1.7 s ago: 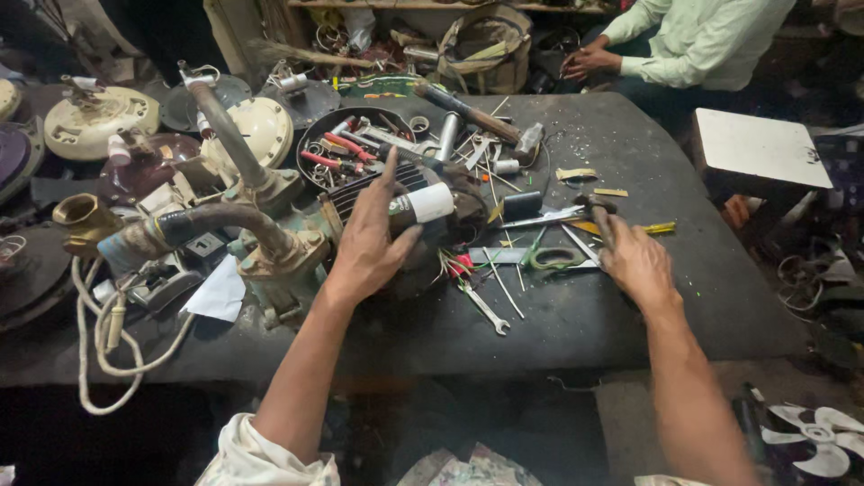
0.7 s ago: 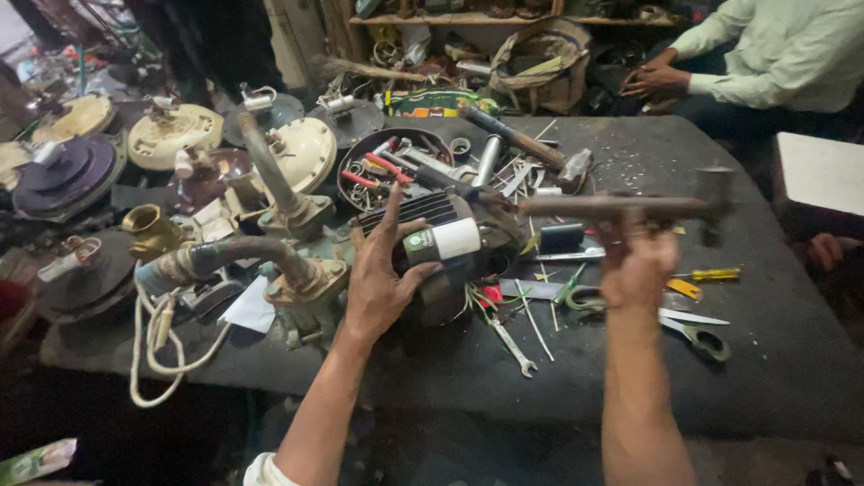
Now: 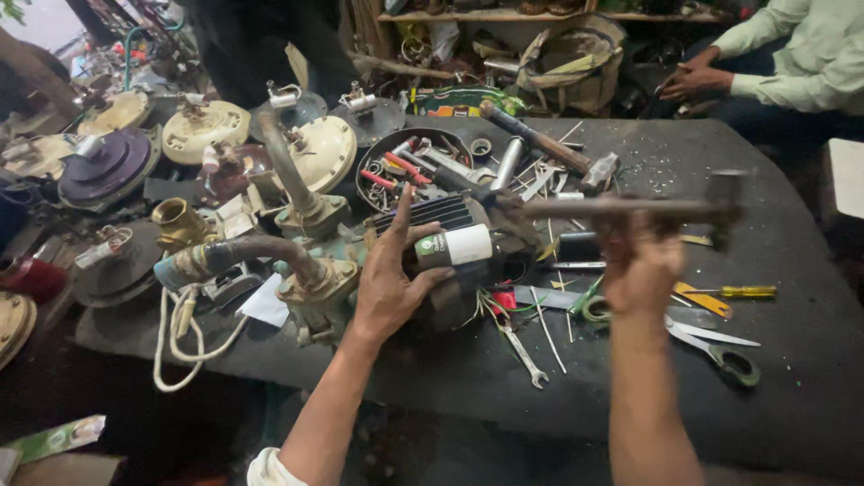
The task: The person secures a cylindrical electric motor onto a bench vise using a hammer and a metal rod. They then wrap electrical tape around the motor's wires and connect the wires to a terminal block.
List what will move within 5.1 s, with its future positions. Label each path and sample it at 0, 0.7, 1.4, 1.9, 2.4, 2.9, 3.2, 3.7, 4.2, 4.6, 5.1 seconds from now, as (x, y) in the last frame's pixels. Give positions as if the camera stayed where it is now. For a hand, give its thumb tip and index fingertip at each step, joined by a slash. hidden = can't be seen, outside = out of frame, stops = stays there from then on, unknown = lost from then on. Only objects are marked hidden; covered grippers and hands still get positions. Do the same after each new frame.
ball-peen hammer with wooden handle: (640, 212) (618, 214) (690, 217) (613, 216) (611, 217) (675, 222) (634, 213) (665, 195) (679, 204) (669, 194) (605, 227)
right hand: (645, 212)/(650, 198) (623, 219)/(629, 203) (677, 214)/(669, 210) (625, 211)/(623, 196) (614, 219)/(617, 202) (654, 222)/(658, 212) (635, 213)/(637, 202) (658, 193)/(655, 180) (665, 205)/(669, 189) (642, 200)/(638, 186) (635, 214)/(626, 214)

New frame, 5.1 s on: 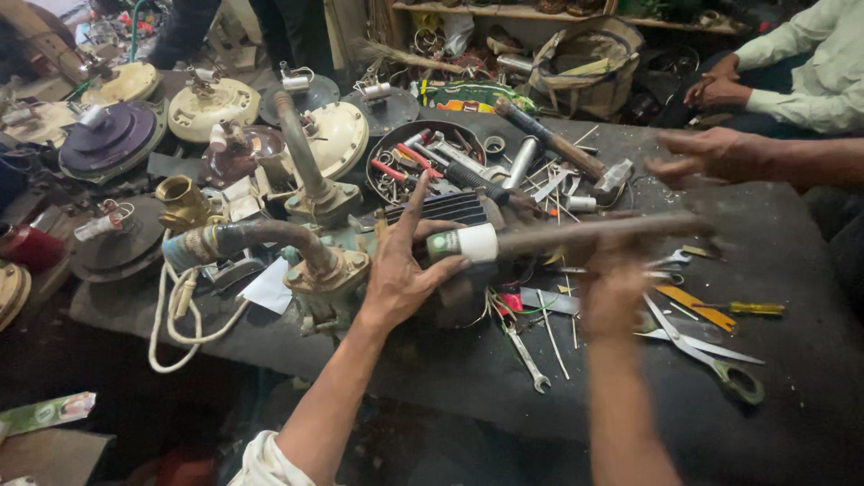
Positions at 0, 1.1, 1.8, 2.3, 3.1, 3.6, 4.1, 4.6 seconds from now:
ball-peen hammer with wooden handle: (614, 232) (667, 225) (616, 224) (667, 225) (672, 259) (661, 300) (699, 327) (699, 327)
left hand: (467, 264)/(417, 171) (468, 265)/(419, 171) (464, 264)/(418, 171) (467, 266)/(420, 174) (474, 306)/(413, 196) (462, 306)/(399, 223) (465, 301)/(391, 211) (447, 289)/(383, 203)
right hand: (646, 222)/(637, 220) (662, 223)/(659, 211) (619, 227)/(619, 213) (643, 222)/(646, 206) (661, 257)/(654, 254) (657, 318)/(683, 292) (558, 323)/(559, 301) (563, 331)/(564, 312)

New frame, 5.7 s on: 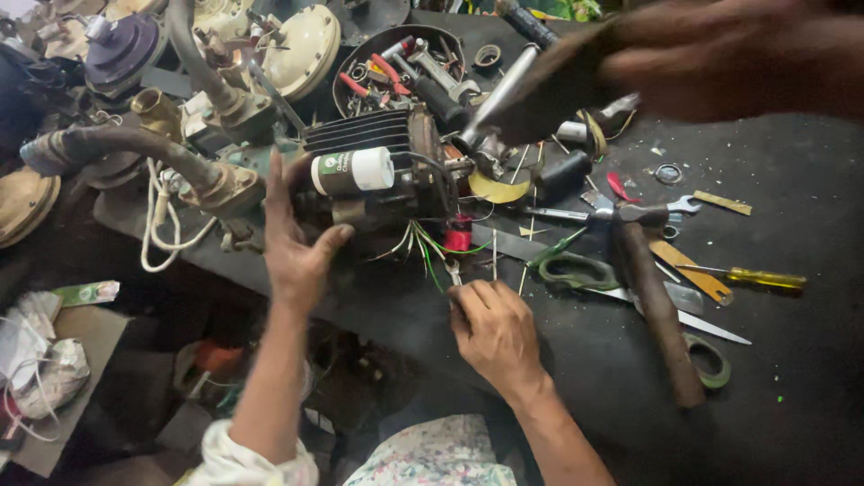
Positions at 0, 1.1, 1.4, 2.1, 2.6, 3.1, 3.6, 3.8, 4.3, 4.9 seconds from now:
black cylindrical capacitor with lead: (563, 175) (563, 175) (566, 178) (397, 227) (391, 233) (376, 229) (377, 224) (378, 228) (377, 228) (362, 236)
left hand: (358, 227)/(273, 151) (353, 232)/(298, 183) (354, 237)/(285, 189) (346, 235)/(294, 193) (353, 241)/(303, 193) (351, 244)/(300, 197) (349, 247)/(306, 196) (350, 248)/(304, 198) stops
right hand: (454, 307)/(453, 295) (565, 223)/(561, 202) (580, 191)/(565, 150) (391, 254)/(387, 194) (409, 258)/(391, 209) (406, 253)/(377, 215) (403, 243)/(377, 203) (396, 249)/(375, 206) (390, 248)/(369, 209) (377, 259)/(359, 214)

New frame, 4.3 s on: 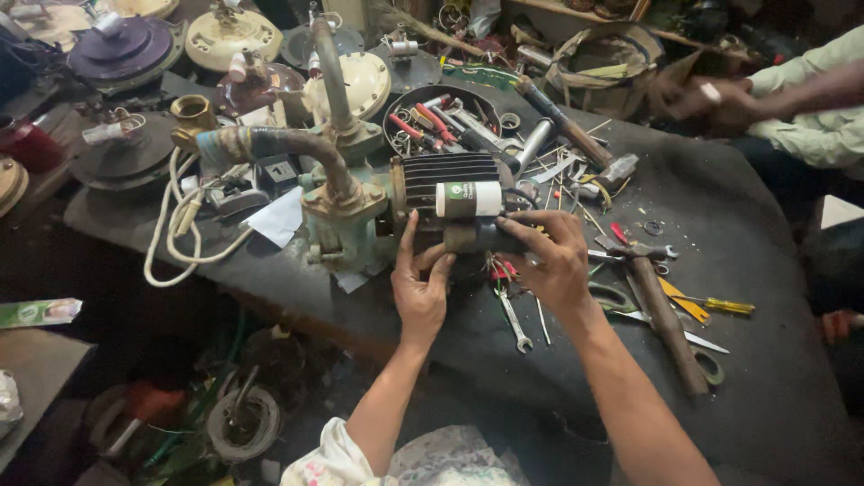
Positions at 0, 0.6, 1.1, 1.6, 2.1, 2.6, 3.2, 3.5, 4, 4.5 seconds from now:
black cylindrical capacitor with lead: (499, 236) (505, 239) (473, 233) (512, 241) (481, 343) (472, 348) (471, 340) (485, 343) (481, 319) (487, 326)
left hand: (449, 256)/(412, 214) (450, 260)/(411, 212) (450, 252)/(405, 207) (440, 267)/(396, 223) (487, 365)/(482, 301) (475, 360)/(487, 308) (482, 359)/(502, 314) (514, 374)/(520, 329) (551, 386)/(544, 315) (542, 383)/(552, 359)
right hand: (500, 255)/(503, 220) (505, 259)/(513, 221) (478, 259)/(481, 216) (523, 269)/(539, 220) (528, 356)/(525, 313) (598, 348)/(596, 336) (608, 332)/(616, 322) (630, 321)/(648, 315) (591, 360)/(609, 356) (562, 377)/(567, 366)

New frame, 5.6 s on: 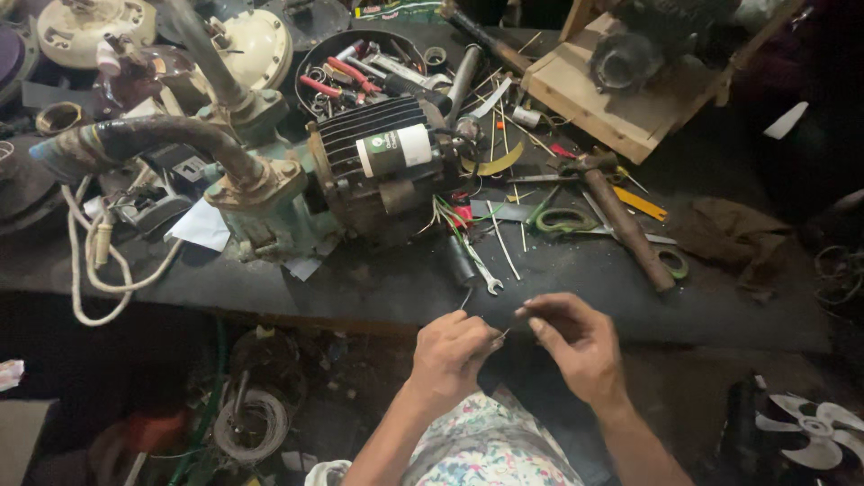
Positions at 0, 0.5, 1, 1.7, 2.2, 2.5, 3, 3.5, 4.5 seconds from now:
left hand: (496, 350)/(495, 343) (498, 350)/(496, 341) (490, 360)/(495, 345) (489, 363)/(492, 352) (499, 364)/(497, 356) (498, 358)/(496, 351) (495, 363)/(491, 360) (489, 367)/(490, 360) (487, 352)/(490, 345)
right hand: (531, 324)/(529, 307) (515, 332)/(520, 325) (521, 341)/(519, 331) (520, 349)/(526, 343) (527, 357)/(527, 336) (515, 339)/(518, 332) (530, 348)/(527, 342) (527, 355)/(523, 357) (513, 342)/(517, 334)

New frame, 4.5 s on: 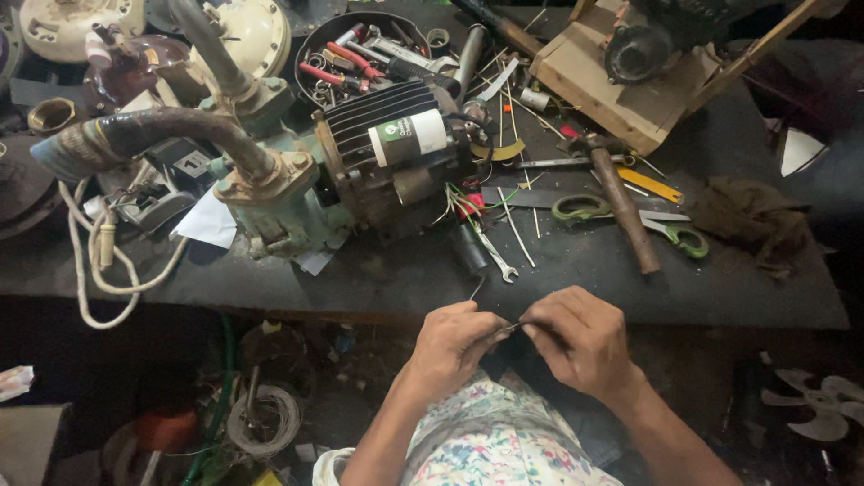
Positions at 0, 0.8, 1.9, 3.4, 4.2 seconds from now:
green and white motor wires: (458, 204) (458, 204) (460, 197) (483, 201) (479, 216)
left hand: (504, 338)/(507, 330) (496, 331)/(493, 328) (409, 259)/(388, 246) (476, 200)/(473, 146) (465, 216)/(452, 174)
right hand: (530, 326)/(535, 318) (514, 323)/(515, 309) (495, 192)/(501, 181) (497, 198)/(496, 188) (516, 217)/(512, 205)

